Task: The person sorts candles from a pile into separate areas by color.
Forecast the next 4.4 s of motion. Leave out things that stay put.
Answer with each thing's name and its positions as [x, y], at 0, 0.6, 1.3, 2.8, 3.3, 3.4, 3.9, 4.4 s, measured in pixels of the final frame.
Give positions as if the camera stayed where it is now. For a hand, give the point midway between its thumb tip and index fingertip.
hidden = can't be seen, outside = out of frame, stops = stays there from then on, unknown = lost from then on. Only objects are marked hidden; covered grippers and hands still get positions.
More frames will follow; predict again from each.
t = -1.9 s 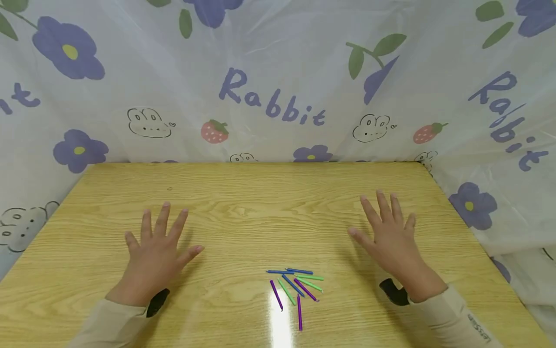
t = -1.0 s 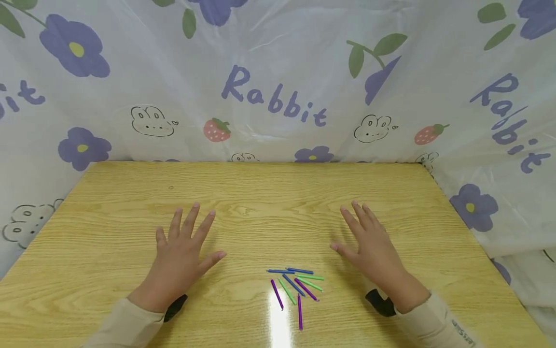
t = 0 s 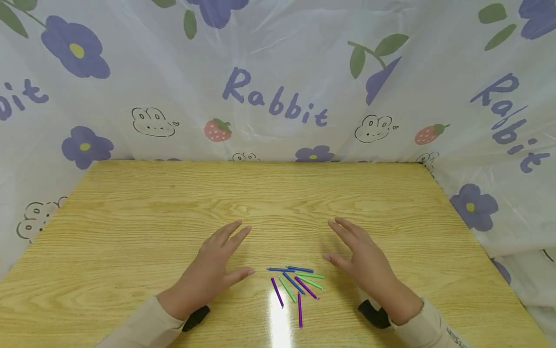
left hand: [245, 247] [262, 251] [270, 253] [274, 265] [271, 267] stops
right hand: [319, 237] [309, 245] [296, 253] [293, 266] stops

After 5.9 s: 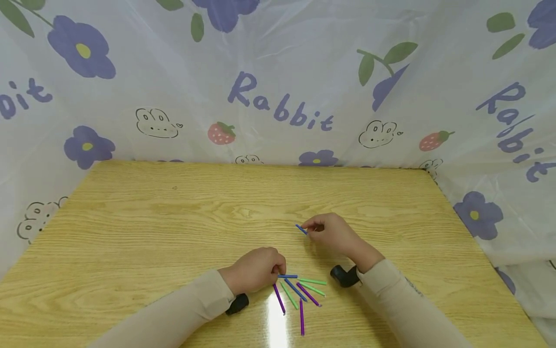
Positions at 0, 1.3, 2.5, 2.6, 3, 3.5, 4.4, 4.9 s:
blue candle: [303, 230] [296, 210] [294, 204] [293, 204] [291, 205] stops
right hand: [298, 230] [289, 210] [287, 204] stops

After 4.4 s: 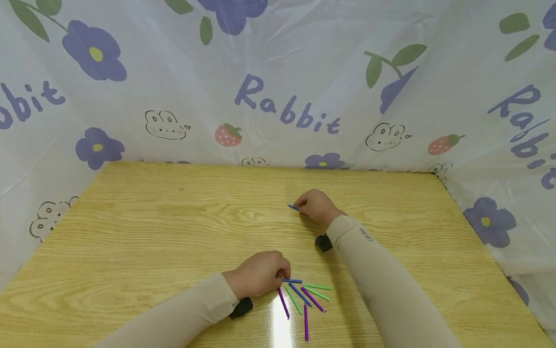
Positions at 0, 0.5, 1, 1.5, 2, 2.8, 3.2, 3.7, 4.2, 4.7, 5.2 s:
right hand: [289, 207] [290, 204] [295, 203] [299, 207] [300, 216] [297, 237] [296, 251] [295, 267] [292, 282] [290, 289] [290, 296]

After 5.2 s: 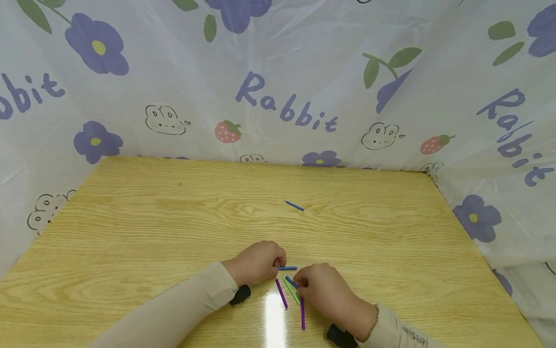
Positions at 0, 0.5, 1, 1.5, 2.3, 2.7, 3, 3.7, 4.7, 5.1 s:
blue candle: [285, 269] [284, 267] [278, 248] [275, 233] [276, 214] [278, 211] [280, 210] [284, 205] [290, 205] [292, 205]
left hand: [270, 268] [268, 266] [263, 248] [261, 234] [262, 216] [264, 211] [265, 210] [269, 204] [273, 203] [277, 203]

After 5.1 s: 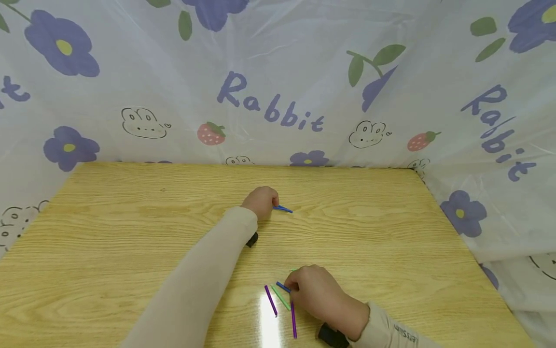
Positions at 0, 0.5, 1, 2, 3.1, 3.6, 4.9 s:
left hand: [265, 206] [266, 206] [264, 205] [257, 204] [255, 230] [258, 252] [259, 288]
right hand: [281, 291] [282, 290] [282, 289] [282, 288] [282, 288] [283, 288] [285, 280]

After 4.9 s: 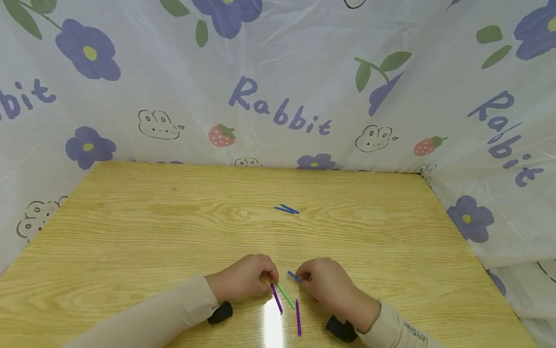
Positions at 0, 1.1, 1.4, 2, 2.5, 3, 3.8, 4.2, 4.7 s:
blue candle: [296, 278] [305, 252] [305, 245] [303, 231] [298, 225] [295, 218] [288, 215] [285, 214] [282, 213]
right hand: [291, 278] [300, 252] [300, 245] [297, 231] [294, 224] [290, 218] [284, 215] [281, 214] [278, 212]

